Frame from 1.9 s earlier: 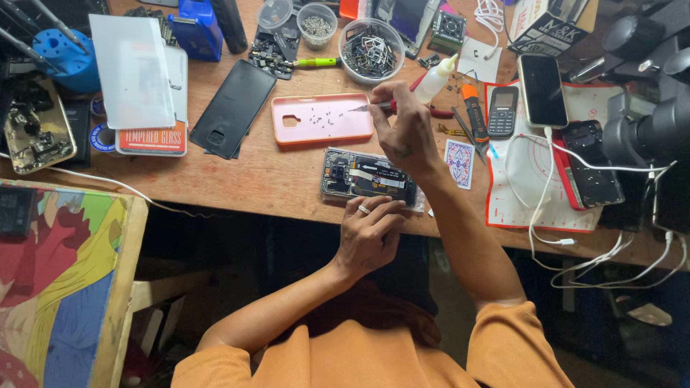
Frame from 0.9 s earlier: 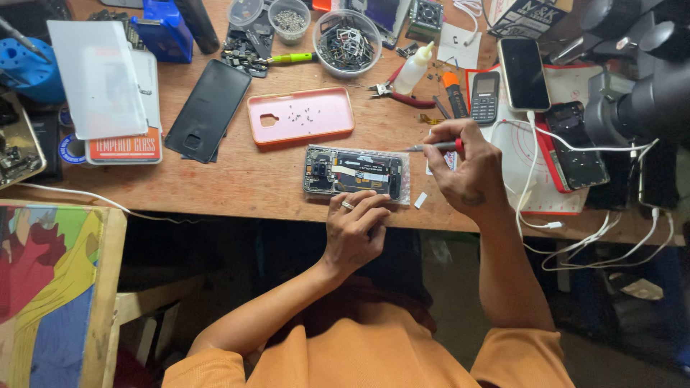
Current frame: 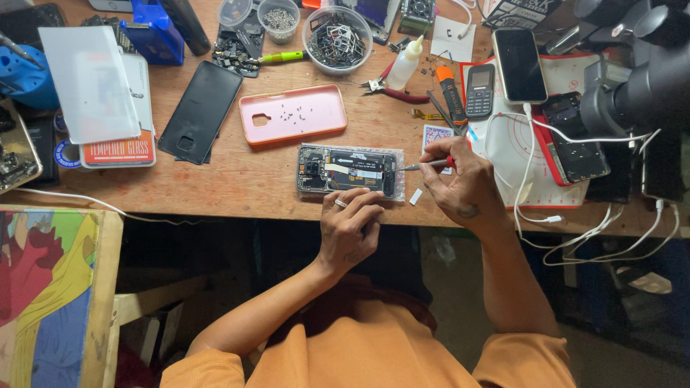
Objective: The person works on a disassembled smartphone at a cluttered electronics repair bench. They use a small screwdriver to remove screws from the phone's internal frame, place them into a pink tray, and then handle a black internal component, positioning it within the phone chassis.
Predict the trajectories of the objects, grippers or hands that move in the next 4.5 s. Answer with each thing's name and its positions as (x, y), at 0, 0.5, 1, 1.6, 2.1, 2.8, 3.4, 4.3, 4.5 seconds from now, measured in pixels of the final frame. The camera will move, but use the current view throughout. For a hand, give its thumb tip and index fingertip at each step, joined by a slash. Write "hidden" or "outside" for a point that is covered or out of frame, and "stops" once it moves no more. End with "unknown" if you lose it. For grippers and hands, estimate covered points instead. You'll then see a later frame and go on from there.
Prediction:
red-handled precision screwdriver: (431, 164) (431, 163) (412, 157) hidden hidden hidden (421, 138) (366, 129) (355, 134)
left hand: (375, 218)/(379, 214) (375, 218)/(379, 214) (374, 217)/(379, 212) (373, 217)/(379, 213) (376, 216)/(379, 212) (376, 218)/(379, 213) (370, 219)/(377, 216) (222, 157)/(216, 149) (216, 143)/(179, 112)
right hand: (422, 166)/(431, 149) (420, 165)/(428, 147) (406, 160)/(405, 124) (392, 154)/(403, 129) (401, 149)/(407, 136) (401, 156)/(409, 140) (407, 139)/(421, 137) (358, 136)/(361, 131) (345, 139)/(350, 133)

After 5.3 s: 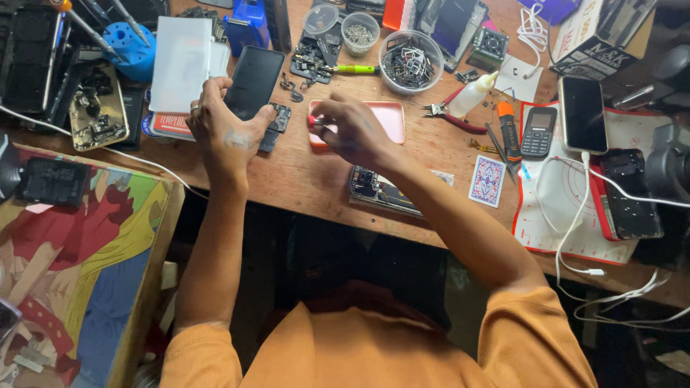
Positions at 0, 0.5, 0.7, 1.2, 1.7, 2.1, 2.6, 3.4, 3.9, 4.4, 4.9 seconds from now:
red-handled precision screwdriver: (318, 122) (278, 105) (286, 109) (336, 109) (352, 112) (390, 151) (425, 164) (429, 172) (424, 173) stops
black phone back cover: (252, 86) (235, 84) (235, 85) (253, 105) (269, 118) (269, 130) stops
black internal motherboard cover: (274, 126) (274, 126) (268, 126) (310, 124) (316, 130) (349, 163) (372, 179) (389, 179) (389, 180) stops
left hand: (273, 112)/(231, 87) (259, 105)/(214, 87) (257, 105)/(214, 89) (274, 125)/(240, 109) (274, 126)/(258, 116) (331, 155)/(335, 151) (355, 168)/(360, 171) (386, 159)/(381, 154) (386, 162)/(378, 160) (382, 161)/(377, 160) (388, 169)/(382, 168)
right hand: (316, 131)/(316, 122) (274, 130)/(291, 105) (277, 123)/(293, 106) (318, 119)/(327, 113) (331, 125)/(339, 120) (363, 159)/(368, 151) (399, 169)/(392, 160) (399, 178)/(399, 165) (397, 177)/(398, 163) (400, 177)/(399, 164) (400, 181)/(400, 169)

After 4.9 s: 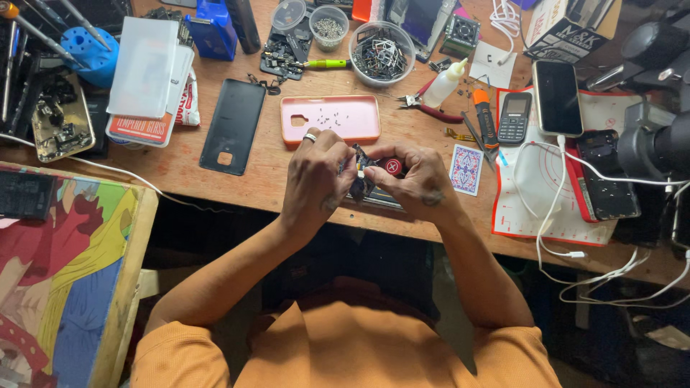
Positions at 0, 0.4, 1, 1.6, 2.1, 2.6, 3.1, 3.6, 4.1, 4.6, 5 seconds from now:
red-handled precision screwdriver: (392, 166) (388, 170) (399, 165) (406, 160) (413, 162) (408, 174) (402, 177) (411, 168) (435, 158) (449, 156) (451, 158)
black internal motherboard cover: (359, 172) (361, 175) (360, 173) (362, 174) (362, 172) (364, 166) (367, 165) (366, 162) (374, 163) (387, 162) (387, 162)
left hand: (355, 159)/(348, 159) (361, 165)/(344, 159) (359, 167)/(342, 160) (348, 161)/(341, 158) (345, 158)/(345, 157) (360, 149)/(351, 141) (351, 146)/(346, 152) (344, 149)/(340, 152) (303, 147)/(297, 149) (290, 154)/(291, 151) (287, 156)/(285, 146)
right hand: (369, 171)/(369, 159) (366, 176)/(366, 162) (373, 172)/(371, 161) (377, 167)/(376, 156) (379, 163)/(379, 154) (380, 164)/(384, 153) (379, 165)/(382, 154) (383, 159)/(387, 150) (400, 156)/(399, 147) (412, 154)/(414, 144) (414, 154)/(414, 145)

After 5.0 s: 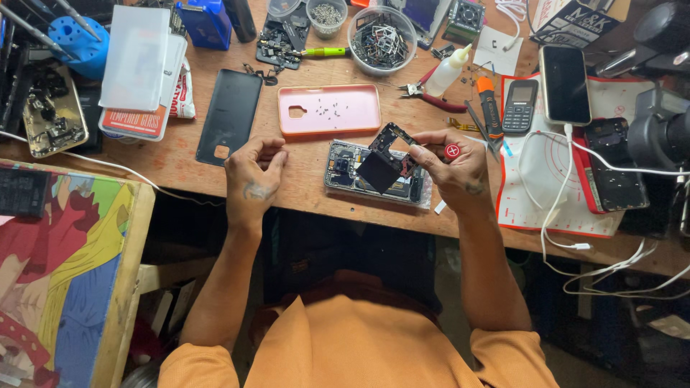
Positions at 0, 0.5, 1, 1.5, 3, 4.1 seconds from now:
red-handled precision screwdriver: (453, 152) (442, 159) (415, 215) (419, 181) (405, 141) (373, 153)
black internal motherboard cover: (387, 157) (392, 152) (411, 171) (381, 180) (377, 167) (353, 170)
left hand: (286, 153)/(283, 143) (316, 157)/(317, 150) (403, 195)/(401, 171) (356, 187)/(361, 175) (335, 196)/(323, 156) (336, 194)/(322, 158)
right hand: (415, 149)/(415, 139) (413, 150)/(420, 140) (395, 201)/(410, 179) (398, 171)/(404, 150) (381, 150)/(377, 142) (355, 163)/(360, 145)

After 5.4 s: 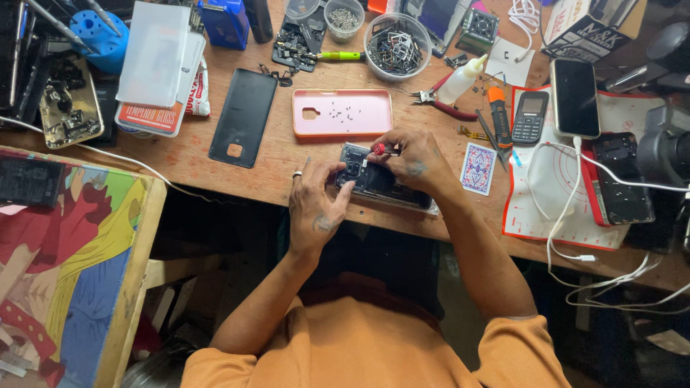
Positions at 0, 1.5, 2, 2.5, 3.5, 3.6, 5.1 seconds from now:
red-handled precision screwdriver: (382, 149) (380, 142) (381, 138) (382, 139) (382, 142) (382, 141) (364, 135)
left hand: (352, 185)/(342, 168) (353, 189)/(341, 153) (344, 147)/(342, 152) (347, 148)/(345, 156) (347, 150)/(348, 155) (347, 150)/(348, 155) (346, 156)/(349, 156)
right hand: (369, 157)/(375, 149) (375, 161)/(377, 157) (374, 160)/(378, 155) (375, 161)/(379, 155) (375, 163)/(375, 156) (375, 163)/(375, 157) (353, 154)/(357, 148)

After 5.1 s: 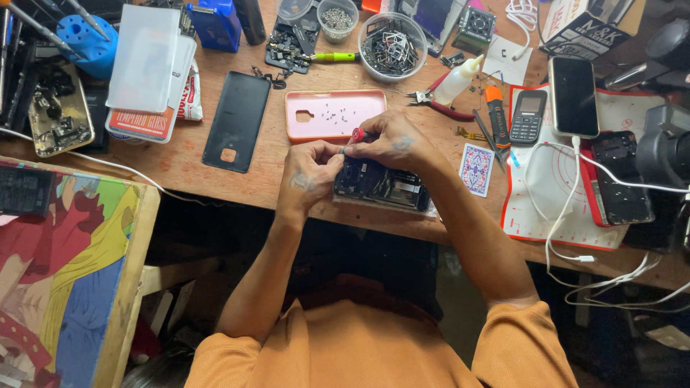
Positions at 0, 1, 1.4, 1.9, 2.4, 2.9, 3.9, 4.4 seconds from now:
red-handled precision screwdriver: (361, 135) (371, 134) (381, 146) (370, 149) (372, 149) (368, 149) stops
left hand: (342, 156)/(346, 156) (340, 165)/(344, 146) (339, 162)/(343, 145) (337, 167)/(345, 143) (335, 179)/(345, 140) (337, 179)/(346, 140) (338, 162)/(349, 143) (339, 161)/(349, 144)
right hand: (350, 153)/(353, 148) (361, 149)/(368, 142) (367, 171)/(376, 149) (357, 194)/(367, 146) (356, 193)/(365, 145) (354, 188)/(362, 141) (358, 190)/(365, 148) (358, 194)/(367, 152)

